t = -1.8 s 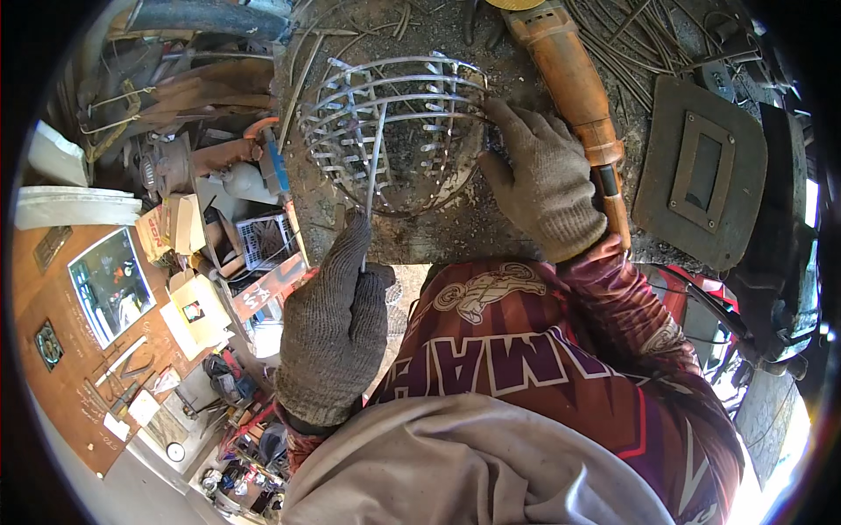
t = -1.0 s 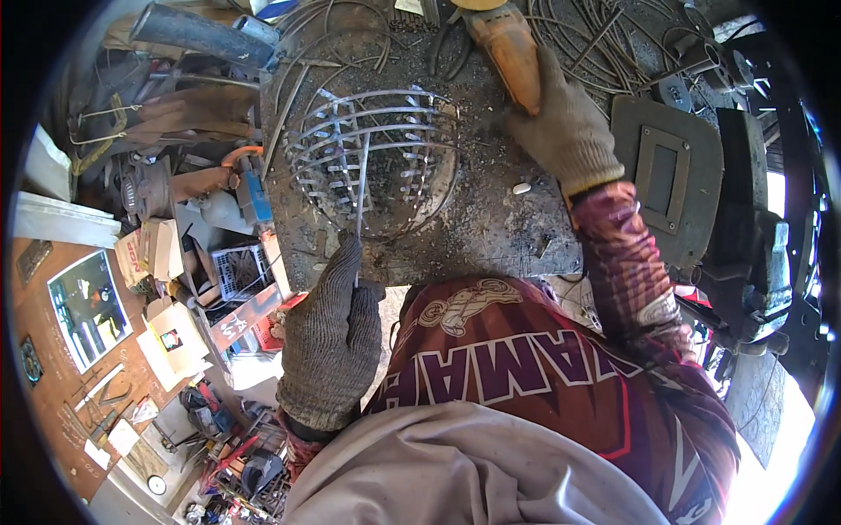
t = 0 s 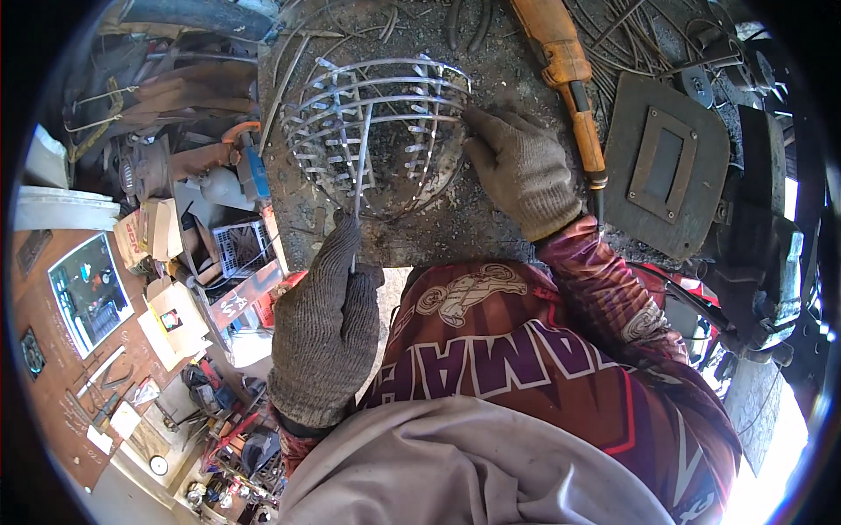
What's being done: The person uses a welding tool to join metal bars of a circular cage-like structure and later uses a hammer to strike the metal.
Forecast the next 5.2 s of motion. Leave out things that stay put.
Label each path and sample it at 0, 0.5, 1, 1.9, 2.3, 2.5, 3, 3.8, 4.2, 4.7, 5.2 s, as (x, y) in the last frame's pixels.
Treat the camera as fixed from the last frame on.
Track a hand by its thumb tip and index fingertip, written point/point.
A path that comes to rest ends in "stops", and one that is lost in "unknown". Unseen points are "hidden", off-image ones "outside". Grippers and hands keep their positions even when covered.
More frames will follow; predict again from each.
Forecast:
left hand: (362, 285)/(346, 226) (353, 287)/(347, 231) (354, 288)/(351, 235) (357, 292)/(349, 247) (358, 294)/(352, 246) (359, 296)/(347, 242) (355, 295)/(348, 250) (355, 292)/(349, 249) (358, 288)/(352, 244) (364, 286)/(349, 229) (353, 259)/(352, 198)
right hand: (474, 140)/(474, 113) (477, 140)/(476, 118) (485, 135)/(482, 114) (482, 141)/(476, 123) (486, 144)/(480, 119) (485, 144)/(481, 118) (484, 144)/(477, 121) (484, 143)/(478, 121) (484, 140)/(480, 119) (498, 135)/(504, 99) (605, 201)/(618, 162)

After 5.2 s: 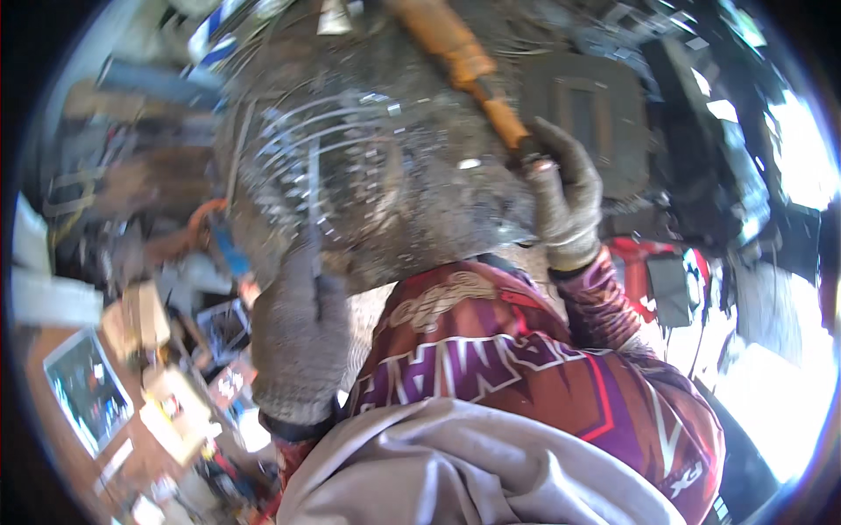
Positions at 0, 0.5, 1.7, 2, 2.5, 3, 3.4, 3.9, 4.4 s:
welding electrode holder with electrode: hidden (728, 247) (761, 175) (767, 155) (687, 146) (595, 149) (582, 138) (571, 132) (571, 131)
left hand: (324, 276)/(311, 222) (295, 261)/(289, 219) (316, 276)/(307, 228) (326, 267)/(312, 226) (328, 266)/(309, 220) (326, 276)/(310, 233) (326, 283)/(307, 234) stops
right hand: (530, 161)/(531, 127) (683, 261)/(695, 257) (780, 288)/(778, 272) (771, 270)/(771, 245) (672, 219)/(686, 177) (588, 213)/(606, 167) (578, 207)/(597, 158) (573, 202)/(589, 151) (575, 200)/(588, 149)

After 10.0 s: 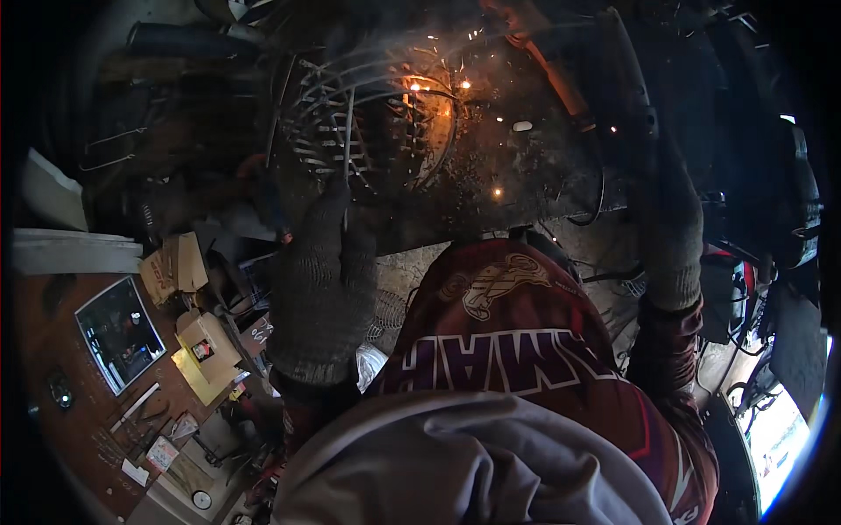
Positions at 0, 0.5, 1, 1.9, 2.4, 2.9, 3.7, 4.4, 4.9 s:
thin straight metal rod: (347, 152) (348, 152) (346, 164) (349, 151) (349, 152) (348, 151) (348, 150) (312, 170) (471, 136)
welding electrode holder with electrode: (641, 105) (634, 108) (631, 111) (640, 110) (629, 114) (626, 114) (656, 117) (669, 133) (669, 138)
left hand: (353, 232)/(340, 184) (345, 235)/(342, 184) (355, 233)/(339, 176) (350, 235)/(345, 188) (347, 235)/(342, 186) (351, 230)/(342, 181) (344, 231)/(340, 181) (305, 255)/(298, 199) (462, 225)/(462, 188)
right hand: (633, 174)/(655, 127) (629, 179)/(651, 130) (628, 183)/(647, 134) (631, 181)/(654, 131) (627, 187)/(648, 135) (624, 186)/(643, 134) (636, 186)/(666, 140) (644, 201)/(672, 156) (645, 210)/(674, 158)

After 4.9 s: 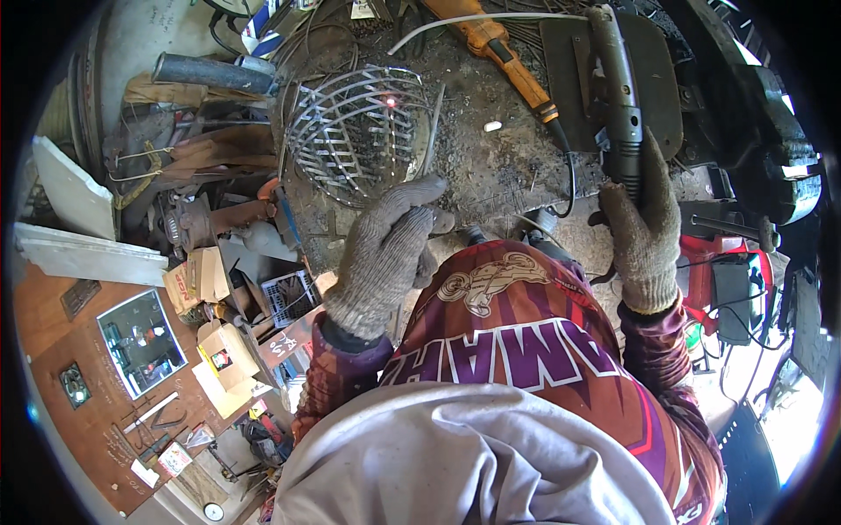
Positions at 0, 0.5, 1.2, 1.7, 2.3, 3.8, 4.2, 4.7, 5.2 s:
thin straight metal rod: (432, 136) (405, 66) (356, 104) (453, 22) (451, 105) (438, 117) (442, 114) (468, 142) (452, 167)
welding electrode holder with electrode: (623, 108) (352, 160) (336, 226) (344, 216) (341, 237) (328, 263) (323, 260) (302, 270) (320, 284)
left hand: (429, 214)/(432, 185) (457, 229)/(438, 175) (337, 276)/(355, 242) (398, 257)/(389, 239) (389, 253)/(387, 237) (387, 281)/(379, 251) (368, 277)/(371, 246) (371, 278)/(363, 251) (394, 285)/(379, 257)
right hand: (611, 183)/(635, 128) (444, 246)/(424, 164) (382, 170)/(359, 178) (475, 59)/(464, 69) (497, 122)/(485, 106) (457, 150)/(456, 137) (476, 145)/(470, 129) (510, 189)/(493, 163) (503, 199)/(479, 170)

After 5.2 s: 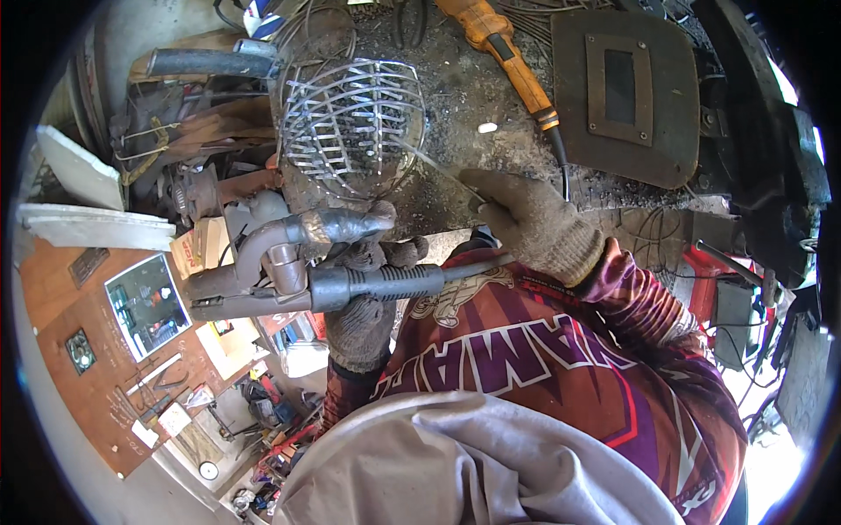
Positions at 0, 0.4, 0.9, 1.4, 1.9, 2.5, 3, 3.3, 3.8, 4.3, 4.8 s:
thin straight metal rod: (440, 169) (429, 179) (437, 180) (326, 289) (275, 287) (289, 284) (369, 229) (318, 192) (278, 180) (309, 168) (306, 170)
welding electrode holder with electrode: (302, 282) (315, 283) (225, 307) (209, 289) (213, 284) (207, 295) (228, 209) (304, 139) (314, 141) (318, 147) (304, 151)
left hand: (371, 288)/(360, 257) (402, 280)/(390, 248) (259, 329)/(263, 290) (217, 297)/(230, 282) (214, 297)/(234, 279) (237, 301)/(241, 286) (226, 210)/(236, 201) (313, 157)/(315, 147) (319, 184)/(324, 164) (312, 182)/(328, 167) (302, 197)/(319, 155)
right hand: (490, 208)/(468, 174) (480, 215)/(459, 189) (459, 246)/(455, 214) (316, 333)/(333, 292) (290, 324)/(295, 311) (297, 329)/(311, 307) (380, 283)/(395, 264) (341, 285)/(339, 251) (264, 244)/(280, 226) (310, 232)/(320, 201) (312, 238)/(317, 206)

